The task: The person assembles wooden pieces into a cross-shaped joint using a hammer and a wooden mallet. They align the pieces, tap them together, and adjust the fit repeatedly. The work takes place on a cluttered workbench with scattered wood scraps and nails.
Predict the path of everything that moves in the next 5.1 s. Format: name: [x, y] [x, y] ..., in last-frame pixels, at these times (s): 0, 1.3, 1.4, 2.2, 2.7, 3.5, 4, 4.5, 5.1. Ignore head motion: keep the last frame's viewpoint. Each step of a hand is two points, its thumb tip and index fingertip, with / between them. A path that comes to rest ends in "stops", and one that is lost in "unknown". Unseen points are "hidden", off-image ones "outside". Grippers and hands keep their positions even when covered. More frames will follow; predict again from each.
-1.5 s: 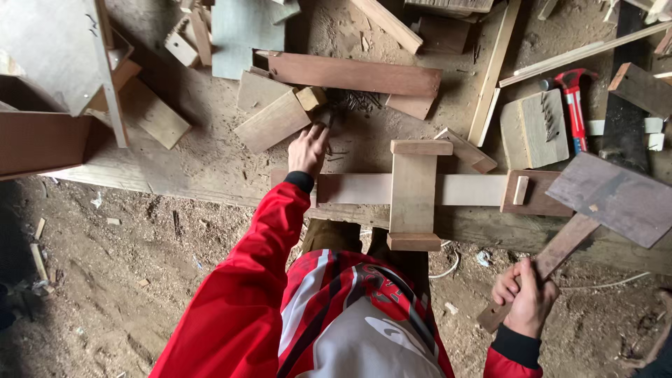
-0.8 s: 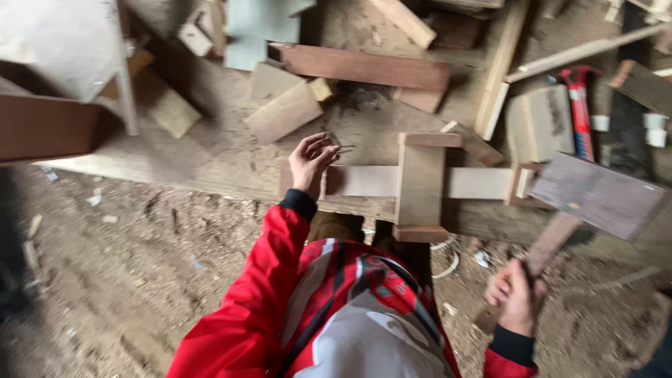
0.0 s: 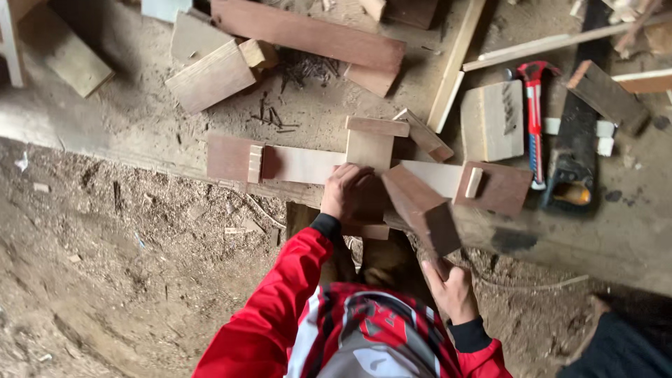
wooden mallet: [422, 213] [455, 219] [441, 213] [452, 208] [459, 200] [421, 164] [412, 159] [412, 160] [525, 58]
cross-shaped wooden assembly: [370, 168] [365, 171] [366, 172] [369, 169] [374, 176] [367, 179] [363, 181] [367, 183] [370, 173]
left hand: [364, 181]/[369, 172] [366, 185]/[368, 174] [364, 186]/[369, 173] [364, 186]/[369, 172] [353, 224]/[338, 218] [370, 229]/[331, 228] [371, 226]/[334, 225] [375, 225]/[339, 223] [378, 224]/[343, 224]
right hand: [424, 274]/[429, 267] [444, 259]/[448, 247] [446, 261]/[451, 251] [453, 259]/[461, 258] [463, 240]/[469, 234] [459, 204]/[467, 202] [458, 195]/[476, 193] [458, 192]/[485, 191] [476, 162]/[488, 168]

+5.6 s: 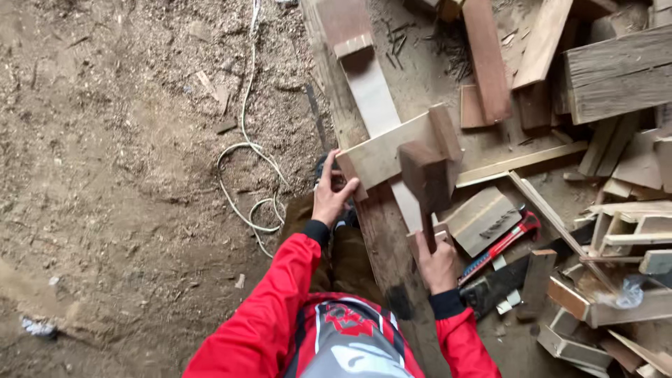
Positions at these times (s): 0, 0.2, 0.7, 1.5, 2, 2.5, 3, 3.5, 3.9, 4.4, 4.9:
wooden mallet: [424, 183] [394, 199] [388, 208] [414, 183] [395, 220] [434, 207] [597, 203] [556, 186] stops
red claw hammer: [506, 242] [506, 242] [506, 242] [506, 242] [506, 242] [506, 242] [506, 242] [525, 220] [536, 256] [419, 193] [416, 205]
cross-shaped wooden assembly: [391, 153] [394, 150] [400, 152] [395, 152] [398, 157] [415, 143] [419, 145] [422, 137] stops
left hand: [356, 184]/[335, 151] [356, 185]/[335, 152] [358, 184]/[338, 151] [358, 186]/[339, 155] [359, 192]/[341, 157] [371, 182]/[356, 145] [375, 169]/[361, 136] [381, 169]/[363, 137] stops
right hand: [418, 235]/[425, 245] [414, 244]/[425, 240] [428, 242]/[439, 235] [425, 232]/[432, 234] [440, 260]/[439, 247] [446, 271]/[456, 254] [547, 261]/[536, 269] [495, 241]/[500, 247] [489, 264]/[492, 266] [442, 214]/[445, 199] [442, 209]/[445, 202]

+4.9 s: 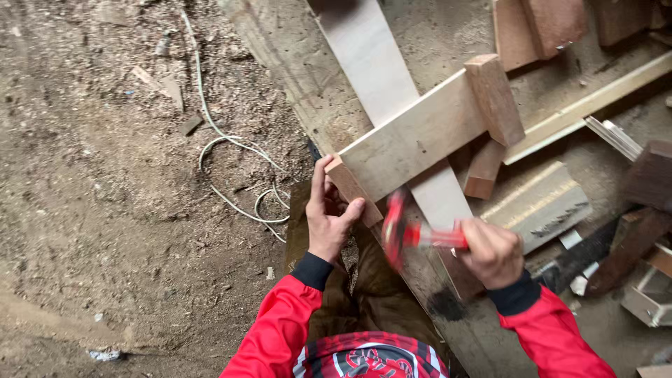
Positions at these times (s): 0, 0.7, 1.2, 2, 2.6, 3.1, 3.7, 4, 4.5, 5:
red claw hammer: [418, 235] [437, 199] [433, 188] [456, 204] [442, 204] [461, 167] [486, 222] [469, 220] [457, 176] [476, 202]
cross-shaped wooden assembly: [414, 138] [406, 141] [401, 137] [402, 148] [413, 139] [417, 139] [429, 139] [425, 138] [421, 131] [429, 136]
left hand: [361, 201]/[324, 156] [357, 202]/[321, 160] [353, 185]/[316, 158] [344, 173]/[321, 152] [353, 165]/[329, 141] [360, 161]/[337, 137] stops
right hand: [458, 229]/[461, 223] [433, 239]/[441, 232] [425, 230]/[431, 224] [429, 233]/[430, 232] [505, 196]/[505, 184] [536, 148]/[561, 136] [548, 152]/[561, 147] [535, 169]/[555, 159] [538, 151]/[562, 143] [548, 153]/[559, 136]

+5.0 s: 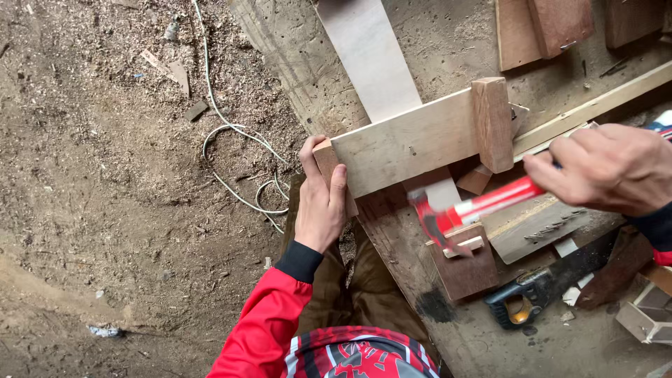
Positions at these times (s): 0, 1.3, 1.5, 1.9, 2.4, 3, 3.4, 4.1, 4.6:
red claw hammer: [457, 215] [441, 188] [405, 186] [401, 178] [487, 232] [406, 181] [377, 175] [463, 209] [386, 199]
cross-shaped wooden assembly: [410, 143] [397, 137] [379, 141] [370, 137] [369, 134] [369, 145] [370, 131] [367, 132] [366, 128]
left hand: [339, 163]/[316, 134] [335, 183]/[309, 162] [324, 178]/[297, 158] [307, 152]/[281, 130] [308, 144]/[289, 129] [305, 145]/[294, 136] [304, 143]/[294, 137] [295, 138]/[287, 133] [299, 138]/[291, 132]
right hand: [535, 171]/[549, 154] [442, 236]/[449, 225] [412, 232]/[420, 230] [394, 228]/[405, 224] [433, 273]/[432, 265] [399, 228]/[407, 221] [381, 221]/[391, 220] [404, 223]/[409, 238] [426, 244]/[441, 237]

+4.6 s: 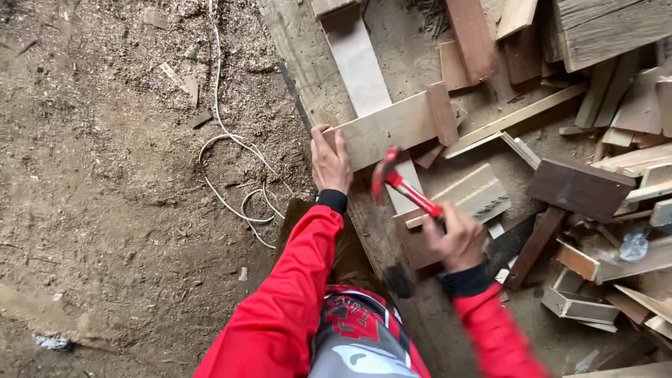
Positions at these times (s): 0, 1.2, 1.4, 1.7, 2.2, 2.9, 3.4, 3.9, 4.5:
red claw hammer: [397, 182] [400, 195] [427, 157] [425, 149] [467, 159] [418, 172] [411, 156] [398, 142] [452, 152]
cross-shaped wooden assembly: [384, 130] [390, 116] [389, 112] [388, 117] [385, 115] [382, 122] [385, 117] [384, 114] [395, 107]
left hand: [335, 133]/[326, 130] [337, 123]/[332, 117] [337, 123]/[331, 116] [337, 125]/[331, 118] [337, 125]/[331, 116] stops
right hand: [425, 213]/[435, 209] [436, 195]/[453, 184] [429, 184]/[430, 185] [423, 188]/[421, 195] [433, 200]/[423, 206] [394, 196]/[389, 193] [392, 192]/[390, 202] [389, 182]/[386, 194] [425, 191]/[408, 205]

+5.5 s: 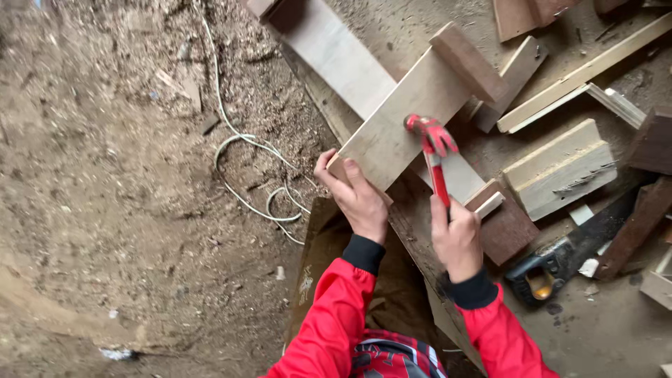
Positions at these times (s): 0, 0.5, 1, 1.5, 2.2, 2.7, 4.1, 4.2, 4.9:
red claw hammer: [433, 152] [449, 146] [515, 147] [518, 136] [435, 141] [450, 143] [633, 245] [658, 248] [520, 156]
cross-shaped wooden assembly: [402, 121] [399, 116] [398, 111] [403, 102] [400, 111] [405, 110] outside outside hidden
left hand: [345, 161]/[333, 152] [344, 156]/[329, 146] [348, 151]/[333, 143] [351, 150]/[334, 141] [355, 145]/[335, 134] [360, 145]/[338, 134] [212, 135]/[172, 81] [93, 103]/[73, 47] unknown
right hand: [443, 200]/[436, 211] [444, 196]/[442, 198] [481, 196]/[463, 200] [471, 193]/[461, 205] [437, 180]/[440, 189] [448, 183]/[448, 203] [567, 312]/[522, 318] [583, 316]/[530, 323] [495, 210]/[480, 222]

